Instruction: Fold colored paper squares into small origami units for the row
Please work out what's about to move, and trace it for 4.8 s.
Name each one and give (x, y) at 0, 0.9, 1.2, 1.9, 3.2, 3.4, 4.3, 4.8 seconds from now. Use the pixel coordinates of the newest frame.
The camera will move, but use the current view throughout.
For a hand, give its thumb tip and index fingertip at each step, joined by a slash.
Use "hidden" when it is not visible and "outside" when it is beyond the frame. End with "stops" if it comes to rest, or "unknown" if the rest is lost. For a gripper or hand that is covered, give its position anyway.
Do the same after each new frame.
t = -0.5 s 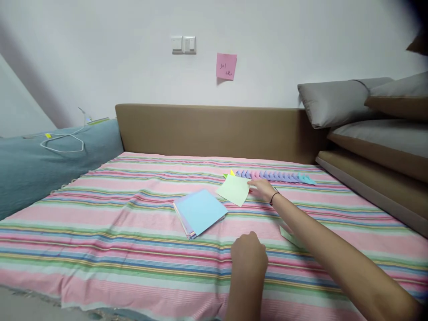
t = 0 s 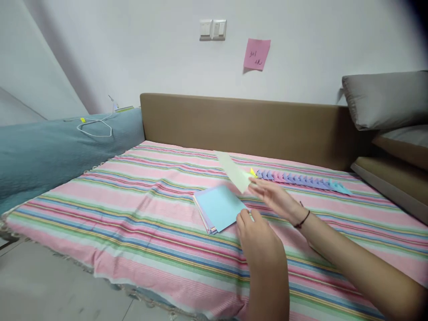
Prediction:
pale green origami unit: hidden hidden (322, 247) (239, 170) (231, 170) stops
pale green paper square: (234, 172) (222, 201) stops
lime green origami unit: hidden (253, 175) (253, 175) hidden (244, 173) (241, 176) (236, 170) (236, 171)
left hand: (261, 223)/(259, 215) (227, 218)/(229, 217) (229, 217)/(230, 214) (252, 223)/(254, 216) (245, 233)/(236, 215) (244, 234)/(236, 215) (245, 235)/(237, 216) (247, 237)/(236, 216)
right hand: (256, 183)/(252, 179) (300, 239)/(292, 225) (331, 254)/(334, 258) (239, 171)/(239, 170) (245, 179)/(245, 176) (241, 180)/(242, 177) (235, 174)/(237, 173) (235, 174)/(237, 171)

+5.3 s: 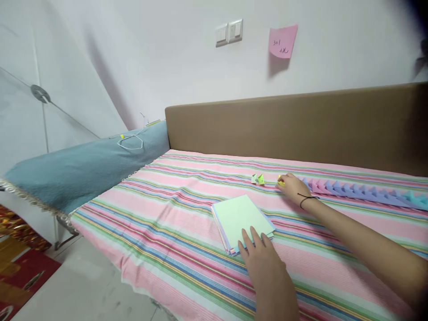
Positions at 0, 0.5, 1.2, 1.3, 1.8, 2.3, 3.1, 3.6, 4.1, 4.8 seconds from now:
pale green paper square: (241, 220) (241, 220) (241, 220) (241, 220) (241, 220) (241, 220) (241, 220) (245, 208) (249, 213) (241, 215)
stack of colored paper squares: (241, 225) (241, 225) (241, 225) (241, 225) (241, 225) (241, 225) (241, 225) (248, 217) (249, 218) (242, 220)
yellow origami unit: (280, 180) (283, 179) (269, 177) stops
left hand: (281, 262)/(263, 234) (269, 257)/(261, 230) (271, 258)/(261, 231) (271, 258)/(261, 230) (271, 258)/(261, 230) (269, 255)/(261, 230) (245, 234)/(243, 218) (243, 222)/(241, 226) (257, 232)/(246, 224) (270, 216)/(259, 209)
right hand: (277, 185)/(278, 183) (285, 180)/(286, 176) (270, 180)/(273, 178) (268, 181)/(271, 179) (277, 178)/(279, 176) (291, 180)/(294, 178) outside outside/(418, 304) (415, 303)/(409, 289) (307, 191)/(308, 187)

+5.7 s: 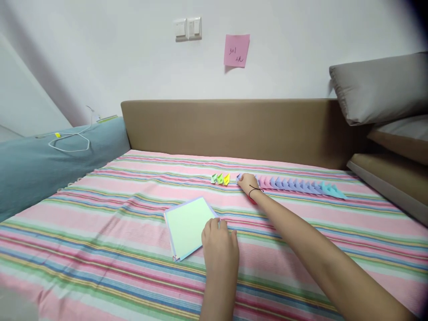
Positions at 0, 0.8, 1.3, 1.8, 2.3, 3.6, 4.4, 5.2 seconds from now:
left hand: (230, 230)/(226, 224) (226, 232)/(223, 229) (224, 229)/(223, 227) stops
right hand: (237, 182)/(239, 179) (254, 184)/(256, 183) (248, 183)/(251, 183) (246, 183)/(249, 182) (261, 183)/(264, 182) (253, 182)/(256, 182) (260, 184)/(262, 183) (256, 181)/(259, 181)

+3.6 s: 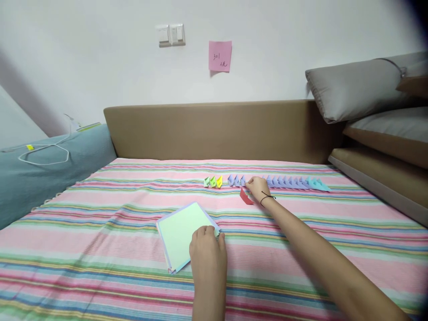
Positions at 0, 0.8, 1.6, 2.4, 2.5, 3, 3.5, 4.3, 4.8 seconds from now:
right hand: (245, 183)/(248, 183) (252, 184)/(254, 183) (249, 182)/(251, 182) (261, 185)/(263, 184) (259, 184)/(262, 183) (257, 180)/(259, 179) (266, 184)/(269, 182) unknown

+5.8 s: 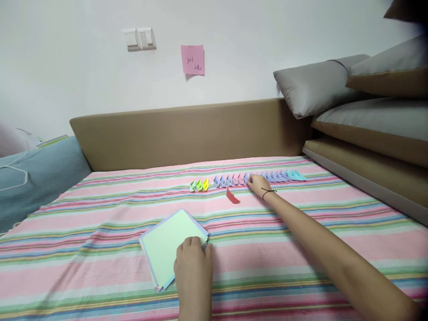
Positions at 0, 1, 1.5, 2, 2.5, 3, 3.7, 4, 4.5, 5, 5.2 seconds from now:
right hand: (246, 183)/(248, 180) (253, 180)/(256, 178) (266, 180)/(269, 177) (260, 180)/(262, 179) (259, 181)/(261, 179) (257, 180)/(259, 177) (253, 179)/(255, 176) (263, 176)/(266, 174) (268, 179)/(270, 177) (267, 177)/(269, 174) (255, 180)/(258, 179)

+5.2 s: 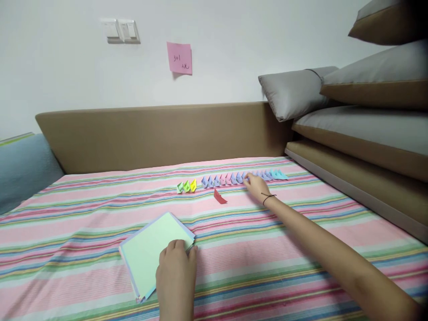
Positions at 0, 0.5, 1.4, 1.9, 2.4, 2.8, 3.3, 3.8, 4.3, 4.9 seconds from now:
pale green paper square: (154, 249) (154, 249) (154, 249) (154, 249) (156, 253) (161, 241) (235, 248) (321, 256) (294, 260) (283, 268)
light blue paper square: hidden hidden hidden hidden hidden hidden (257, 245) (278, 254) (204, 231) (163, 238)
red origami unit: (219, 197) (219, 196) (203, 199) (195, 204) (195, 208) (196, 204) stops
left hand: (190, 247)/(186, 246) (191, 249)/(187, 250) (190, 249)/(186, 251) (179, 265)/(176, 255) (163, 272)/(169, 272) (159, 256)/(164, 257) (233, 247)/(229, 240) (254, 254)/(246, 259) (184, 245)/(176, 244) (172, 263)/(179, 257)
right hand: (241, 181)/(244, 179) (218, 200)/(221, 199) (206, 199)/(205, 200) (197, 206)/(198, 206) (200, 208)/(201, 208) (212, 220)/(214, 215) (295, 227)/(269, 244) (302, 253)/(304, 254) (300, 246)/(293, 242) (292, 257)/(283, 248)

